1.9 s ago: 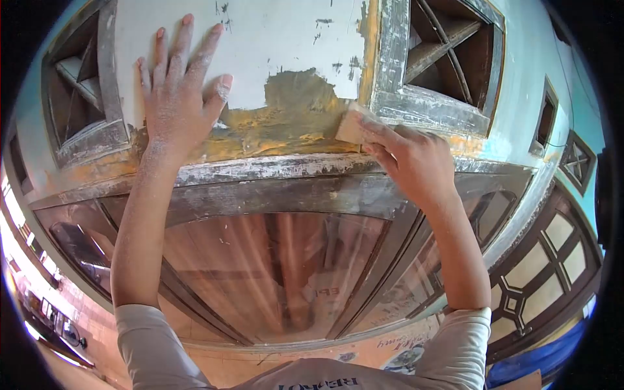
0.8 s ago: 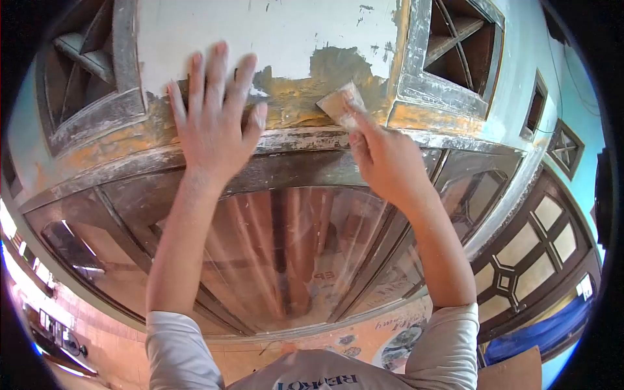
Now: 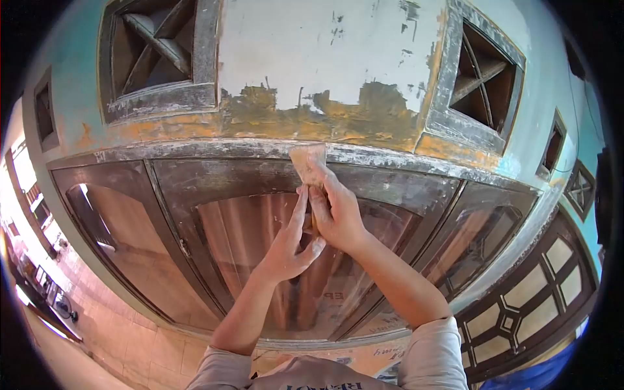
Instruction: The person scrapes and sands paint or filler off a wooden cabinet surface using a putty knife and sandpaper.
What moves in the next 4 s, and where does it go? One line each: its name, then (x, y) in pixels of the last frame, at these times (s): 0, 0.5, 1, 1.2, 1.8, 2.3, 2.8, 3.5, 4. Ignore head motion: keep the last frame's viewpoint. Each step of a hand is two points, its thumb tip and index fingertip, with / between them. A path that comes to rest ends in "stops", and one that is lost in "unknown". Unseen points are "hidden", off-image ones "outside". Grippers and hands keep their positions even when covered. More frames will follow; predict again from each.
putty knife with yellow handle: (314, 182) (306, 178) (325, 163) (324, 159) (291, 158) (284, 155) (285, 162) (256, 181) (234, 167)
left hand: (320, 236)/(296, 185) (306, 215)/(289, 176) (321, 206)/(310, 163) (319, 204)/(310, 159) (291, 195)/(276, 155) (283, 194)/(269, 152) (285, 202)/(269, 162) (257, 213)/(243, 180) (239, 200)/(222, 166)
right hand: (314, 191)/(311, 159) (382, 111)/(379, 83) (406, 86)/(411, 61) (406, 87)/(411, 60) (392, 77)/(405, 57) (390, 78)/(404, 56) (388, 79)/(401, 54) (392, 86)/(400, 60) (391, 88)/(401, 63)

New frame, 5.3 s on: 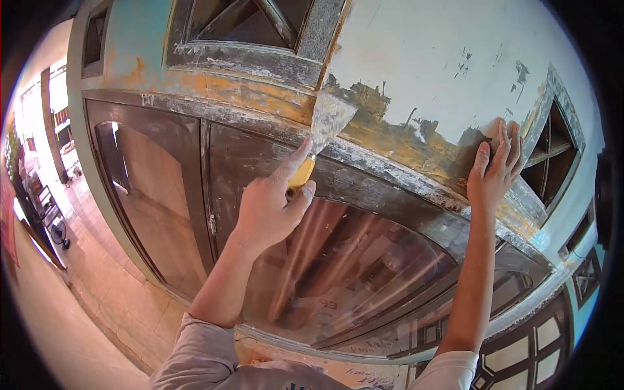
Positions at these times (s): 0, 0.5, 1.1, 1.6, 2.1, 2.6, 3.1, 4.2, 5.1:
putty knife with yellow handle: (316, 146) (322, 133) (330, 138) (330, 143) (339, 147) (339, 143) (322, 151) (327, 144) (329, 142)
left hand: (307, 186)/(303, 140) (313, 173)/(309, 128) (324, 177)/(315, 133) (319, 192)/(312, 149) (335, 187)/(324, 136) (329, 183)/(325, 136) (313, 190)/(309, 147) (322, 183)/(313, 135) (319, 181)/(316, 141)
right hand: (484, 141)/(500, 121) (484, 141)/(499, 121) (465, 136)/(484, 112) (450, 135)/(465, 108) (450, 135)/(464, 109) (452, 137)/(466, 112) (453, 140)/(466, 115) unknown

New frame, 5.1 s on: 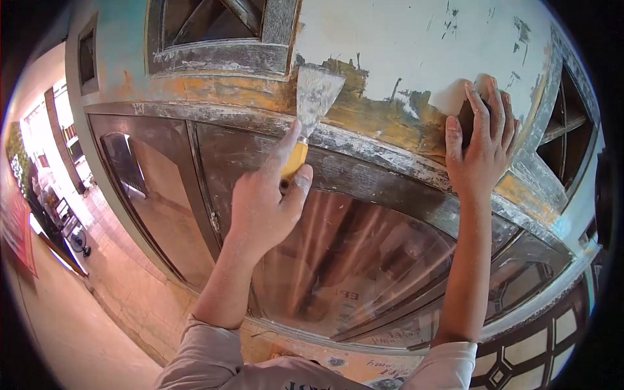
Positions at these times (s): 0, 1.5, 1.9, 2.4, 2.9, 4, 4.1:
putty knife with yellow handle: (306, 128) (301, 123) (302, 121) (302, 115) (300, 113) (387, 169) (399, 176)
left hand: (299, 172)/(292, 128) (292, 162)/(284, 121) (298, 152)/(291, 94) (310, 135)/(293, 86) (302, 126)/(295, 78) (394, 188)/(372, 132) (407, 201)/(381, 132)
right hand: (451, 114)/(465, 84) (449, 123)/(462, 95) (450, 126)/(459, 96) (447, 127)/(459, 99) (447, 126)/(459, 98) (375, 245)/(386, 180) (379, 239)/(390, 173)

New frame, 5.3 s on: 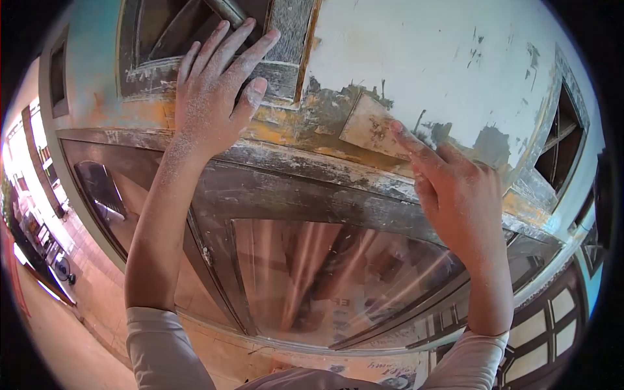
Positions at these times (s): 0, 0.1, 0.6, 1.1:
putty knife with yellow handle: (405, 144) (396, 142) (390, 140) (382, 138)
right hand: (422, 172)/(398, 125) (417, 165)/(392, 123) (414, 165)/(384, 119) (406, 167)/(372, 120)

